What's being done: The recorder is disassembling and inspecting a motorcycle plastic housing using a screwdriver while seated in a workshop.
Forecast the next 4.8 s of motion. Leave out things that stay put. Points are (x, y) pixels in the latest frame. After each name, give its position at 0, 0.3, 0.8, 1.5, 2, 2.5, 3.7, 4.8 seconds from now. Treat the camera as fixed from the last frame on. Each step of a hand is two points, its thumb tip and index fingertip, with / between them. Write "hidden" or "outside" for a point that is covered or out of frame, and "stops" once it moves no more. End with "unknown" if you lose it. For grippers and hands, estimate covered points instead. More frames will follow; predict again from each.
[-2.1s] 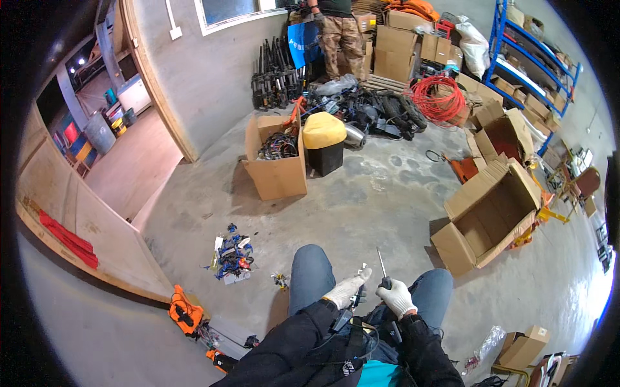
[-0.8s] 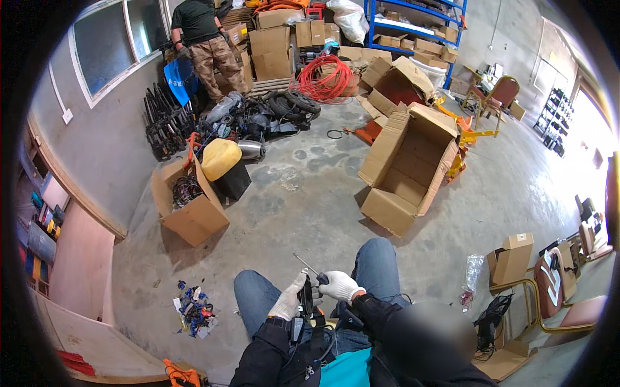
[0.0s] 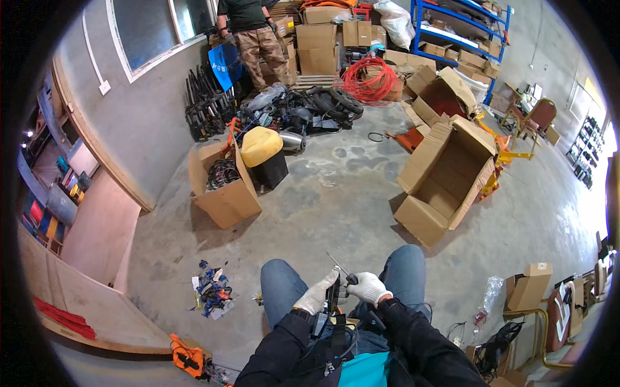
black plastic housing with metal bracket: (333, 291) (330, 288) (325, 289) (321, 286) stops
screwdriver with black and red handle: (352, 279) (352, 277) (352, 279) (362, 269) (369, 263) (400, 262) (432, 255) (415, 254)
left hand: (333, 271)/(344, 283) (328, 266)/(336, 279) (319, 267)/(329, 279) (315, 263)/(325, 274) (312, 260)/(321, 270) (312, 259)/(324, 271) (314, 256)/(326, 264) (308, 258)/(319, 267)
right hand: (349, 288)/(352, 285) (350, 284)/(353, 282) (348, 287)/(352, 285) (355, 276)/(357, 279) (360, 266)/(361, 269) (401, 250)/(400, 254) (420, 252)/(420, 256) (403, 252)/(402, 253)

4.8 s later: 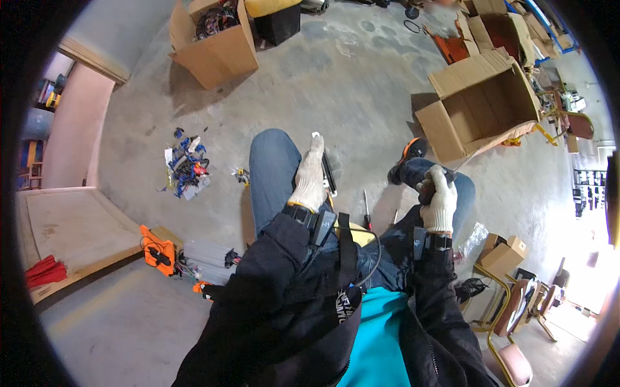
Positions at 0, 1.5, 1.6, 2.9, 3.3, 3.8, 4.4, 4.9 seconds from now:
screwdriver with black and red handle: (449, 176) (400, 163) (399, 169) (387, 184) (386, 184) (382, 185) stops
right hand: (437, 167)/(433, 168) (415, 175)/(414, 164) (417, 173)/(416, 163) (409, 180)/(407, 173) (407, 180)/(405, 174) (404, 177)/(401, 180) (406, 176)/(401, 181) (403, 177)/(396, 174)

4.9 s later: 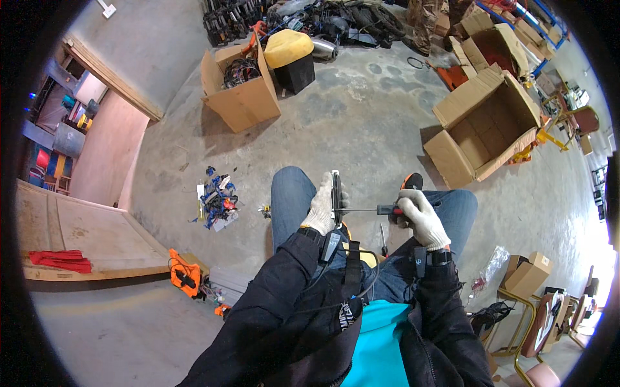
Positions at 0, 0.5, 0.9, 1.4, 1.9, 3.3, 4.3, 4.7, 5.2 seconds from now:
left hand: (324, 173)/(342, 186) (326, 173)/(342, 186) (333, 172)/(343, 183) (316, 170)/(333, 186) (316, 169)/(333, 186) (313, 167)/(330, 185) (324, 170)/(336, 185) stops
right hand: (405, 200)/(400, 199) (403, 206)/(402, 196) (405, 208)/(401, 199) (398, 194)/(392, 204) (395, 202)/(395, 187) (395, 194)/(391, 197) (400, 199)/(398, 187) (407, 196)/(399, 200) (404, 196)/(397, 205)

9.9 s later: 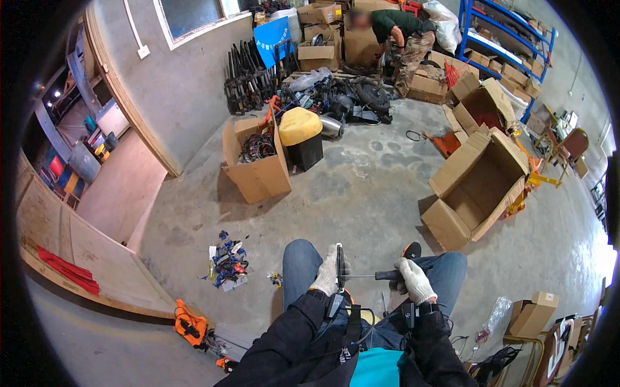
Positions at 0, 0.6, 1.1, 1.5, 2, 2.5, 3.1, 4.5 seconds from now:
screwdriver with black and red handle: (383, 276) (383, 274) (384, 276) (385, 274) (386, 270) (387, 270) (395, 267) (399, 255)
right hand: (400, 264)/(397, 266) (403, 262)/(397, 265) (399, 264)/(398, 261) (402, 266)/(399, 261) (402, 264)/(400, 258) (405, 265)/(404, 257) (412, 263)/(411, 256) (417, 256)/(412, 257)

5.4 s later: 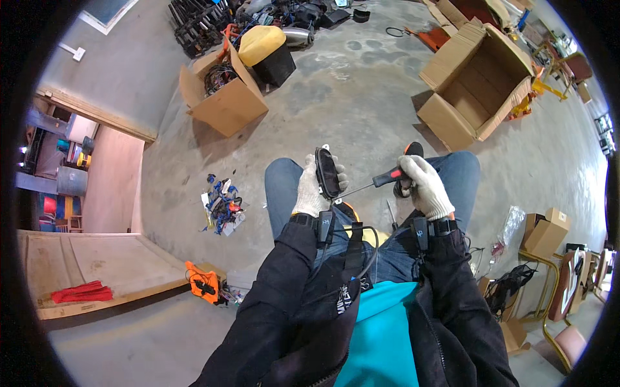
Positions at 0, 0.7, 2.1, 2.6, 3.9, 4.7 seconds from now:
screwdriver with black and red handle: (382, 180) (380, 180) (377, 193) stops
right hand: (406, 161)/(399, 161) (402, 163)/(396, 164) (391, 184)/(389, 181) (394, 184)/(392, 179) (394, 183)/(391, 178) (397, 174)/(393, 185)

